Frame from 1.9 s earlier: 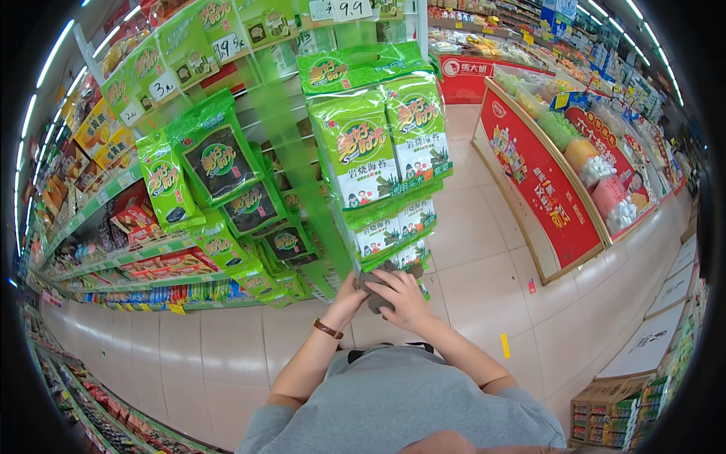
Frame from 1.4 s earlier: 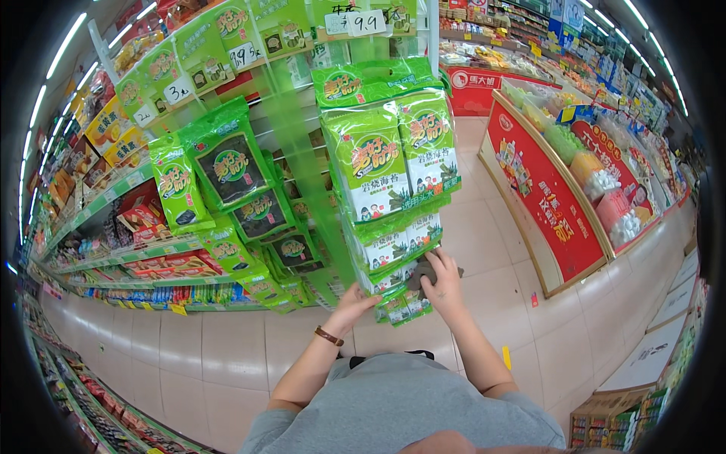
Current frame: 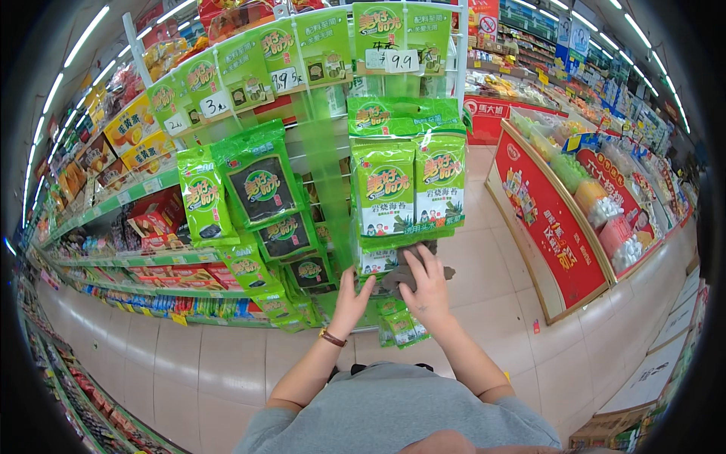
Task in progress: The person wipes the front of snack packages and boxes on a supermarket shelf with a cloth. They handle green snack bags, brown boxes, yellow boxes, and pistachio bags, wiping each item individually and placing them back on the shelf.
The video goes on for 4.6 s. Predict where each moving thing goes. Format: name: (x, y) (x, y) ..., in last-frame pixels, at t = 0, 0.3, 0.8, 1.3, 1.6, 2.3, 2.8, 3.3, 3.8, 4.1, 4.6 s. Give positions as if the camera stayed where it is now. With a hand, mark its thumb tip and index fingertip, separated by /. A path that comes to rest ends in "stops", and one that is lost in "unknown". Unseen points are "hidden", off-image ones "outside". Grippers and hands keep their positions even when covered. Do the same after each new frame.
dark gray cloth: (408, 274) (396, 274) (437, 279) (432, 172) (400, 189) (399, 183) (435, 145) (421, 228) (414, 274) (411, 290) (409, 296)
left hand: (373, 279)/(355, 266) (368, 278)/(358, 265) (376, 273)/(360, 264) (387, 278)/(373, 248) (384, 274)/(378, 245) (382, 276)/(379, 244) (381, 276)/(375, 250) (382, 276)/(375, 247) (381, 284)/(374, 255) (381, 291)/(374, 261) (376, 297)/(373, 267)
right hand: (404, 285)/(408, 253) (382, 295)/(368, 265) (442, 291)/(441, 268) (433, 200)/(438, 150) (380, 221)/(363, 193) (370, 213)/(357, 191) (443, 170)/(437, 136) (408, 255)/(402, 239) (401, 294)/(394, 281) (402, 304)/(396, 288) (404, 309)/(406, 290)

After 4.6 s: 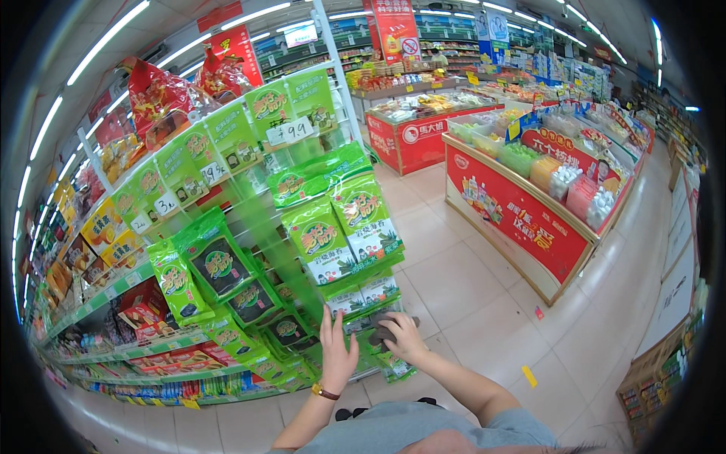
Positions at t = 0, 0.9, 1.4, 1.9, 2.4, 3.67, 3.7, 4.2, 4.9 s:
dark gray cloth: (387, 328) (388, 339) (392, 354) (387, 350) (402, 354) (353, 384) (348, 387) (254, 401) (174, 384)
left hand: (353, 336)/(340, 311) (351, 349)/(340, 327) (347, 351)/(333, 329) (350, 356)/(335, 332) (355, 358)/(341, 333) (356, 374)/(337, 355) (352, 376)/(331, 357) (272, 414)/(241, 394) (185, 392)/(178, 379)
right hand: (387, 341)/(382, 323) (387, 333)/(399, 318) (391, 348)/(399, 336) (386, 356)/(392, 339) (404, 363)/(412, 348) (357, 371)/(349, 359) (354, 371)/(345, 361) (266, 398)/(257, 386) (191, 394)/(193, 371)

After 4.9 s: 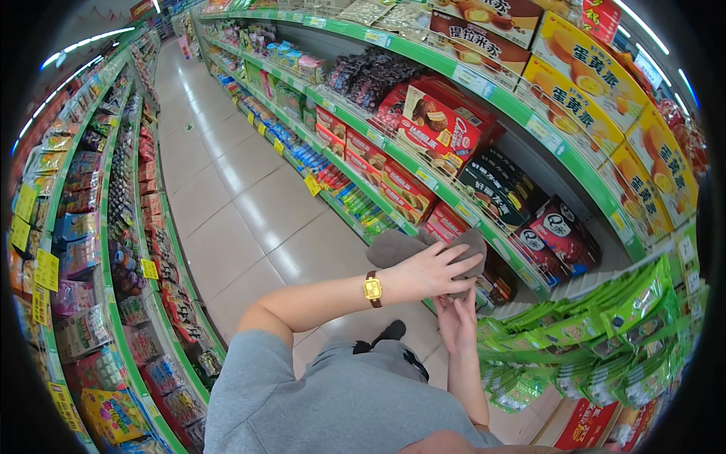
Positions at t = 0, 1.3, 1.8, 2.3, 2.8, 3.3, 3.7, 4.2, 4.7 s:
dark gray cloth: (437, 257) (507, 121) (468, 136) (408, 136) (437, 165) (408, 155) (419, 171) (371, 143) (427, 155)
brown tiramisu box: (488, 14) (488, 14) outside (423, 128) (408, 150) (396, 159) (390, 146) (406, 141) (394, 125)
left hand: (447, 288)/(470, 278) (440, 5)/outside outside (377, 136)/(380, 110) (377, 155)/(381, 133) (373, 174)/(385, 142) (363, 159)/(371, 130) (371, 138)/(373, 129) (356, 119)/(367, 121)
right hand: (456, 300)/(469, 269) (483, 129)/(527, 121) (448, 139)/(493, 136) (381, 147)/(403, 130) (410, 175)/(442, 163) (393, 159)/(421, 146) (414, 170)/(440, 161) (357, 169)/(370, 138) (407, 163)/(428, 150)

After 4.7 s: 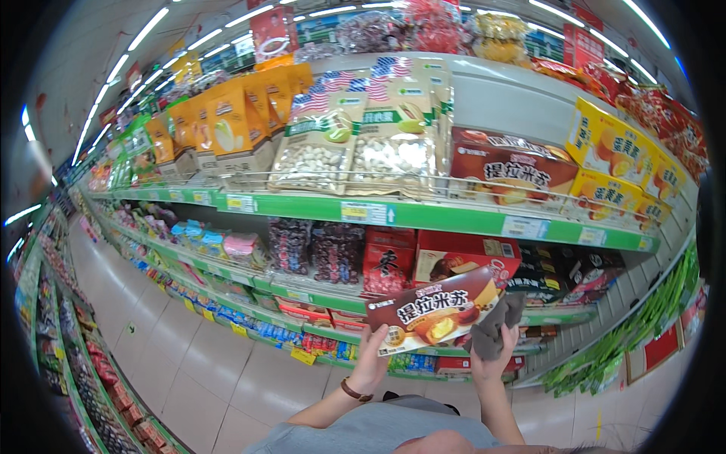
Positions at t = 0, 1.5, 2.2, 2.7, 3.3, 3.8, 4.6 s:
dark gray cloth: (496, 325) (439, 373) (492, 368) (516, 371) (537, 356) (534, 346) (523, 355)
brown tiramisu box: (434, 311) (441, 317) (437, 327) (492, 326) (523, 279) (563, 273) (563, 273)
left hand: (381, 326)/(386, 315) (379, 338)/(398, 331) (375, 329)/(389, 322) (441, 335)/(450, 332) (526, 298)/(530, 305) (495, 234)/(489, 210) (457, 167)/(439, 125)
right hand: (472, 340)/(501, 324) (462, 318)/(441, 314) (518, 334)/(501, 323) (551, 337)/(536, 325) (562, 343)/(551, 334) (558, 331)/(544, 323) (546, 341)/(533, 333)

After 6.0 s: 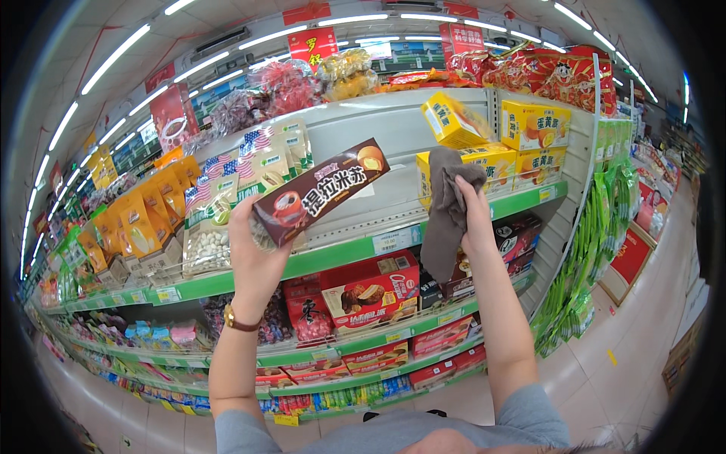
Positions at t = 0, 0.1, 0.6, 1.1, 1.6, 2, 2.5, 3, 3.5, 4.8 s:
dark gray cloth: (450, 204) (454, 216) (510, 269) (450, 333) (493, 310) (485, 324) (461, 371) (515, 293) (531, 289) (498, 321)
brown tiramisu box: (322, 192) (319, 204) (403, 312) (481, 320) (464, 340) (462, 343) (462, 327) (466, 321) (471, 313) (339, 238)
yellow custard pie box: (456, 121) (454, 146) stops
left hand: (292, 232)/(257, 197) (294, 250)/(251, 213) (375, 361)/(338, 307) (459, 356)/(442, 322) (458, 348)/(423, 332) (445, 354)/(419, 346) (428, 361)/(420, 356) (442, 343)/(445, 335) (439, 337)/(435, 326) (318, 298)/(252, 278)
right hand: (459, 179)/(455, 171) (465, 196)/(461, 186) (507, 280)/(524, 255) (460, 360)/(452, 324) (489, 337)/(496, 307) (488, 352)/(489, 326) (469, 392)/(462, 383) (497, 319)/(519, 295) (518, 311)/(538, 291) (514, 301)/(491, 304)

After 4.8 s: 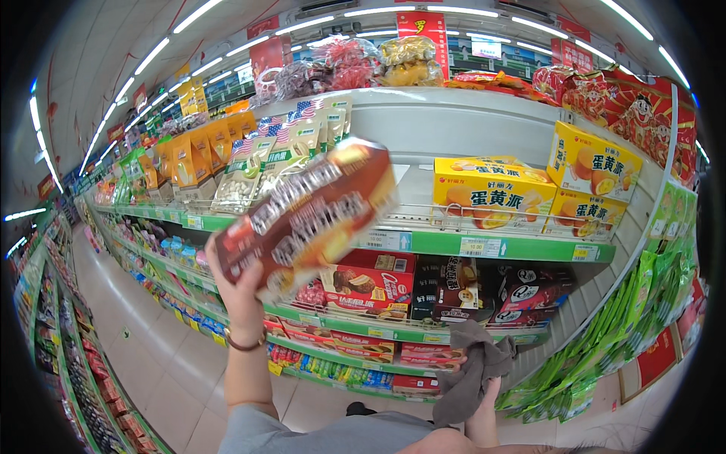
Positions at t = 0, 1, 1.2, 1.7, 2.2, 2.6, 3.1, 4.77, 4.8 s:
dark gray cloth: (471, 368) (467, 371) (468, 374) (471, 379) (483, 397) (487, 396) (474, 369) (477, 343) (477, 342)
brown tiramisu box: (461, 288) (461, 288) (461, 288) (461, 288) (462, 293) (458, 301) (416, 252) (393, 155) (393, 155)
brown tiramisu box: (306, 219) (365, 183) stops
left hand: (258, 262)/(224, 228) (315, 176)/(323, 155) (315, 180)/(324, 158) (401, 261)/(402, 266) (442, 294)/(434, 315) (433, 310)/(436, 315) (325, 287)/(330, 241) (415, 151)/(421, 144) (423, 152)/(431, 145)
right hand: (498, 356)/(473, 346) (490, 365)/(474, 355) (489, 365)/(474, 356) (495, 372)/(475, 364) (507, 392)/(491, 380) (511, 392)/(495, 381) (498, 360)/(484, 351) (496, 343)/(482, 333) (495, 343)/(482, 333)

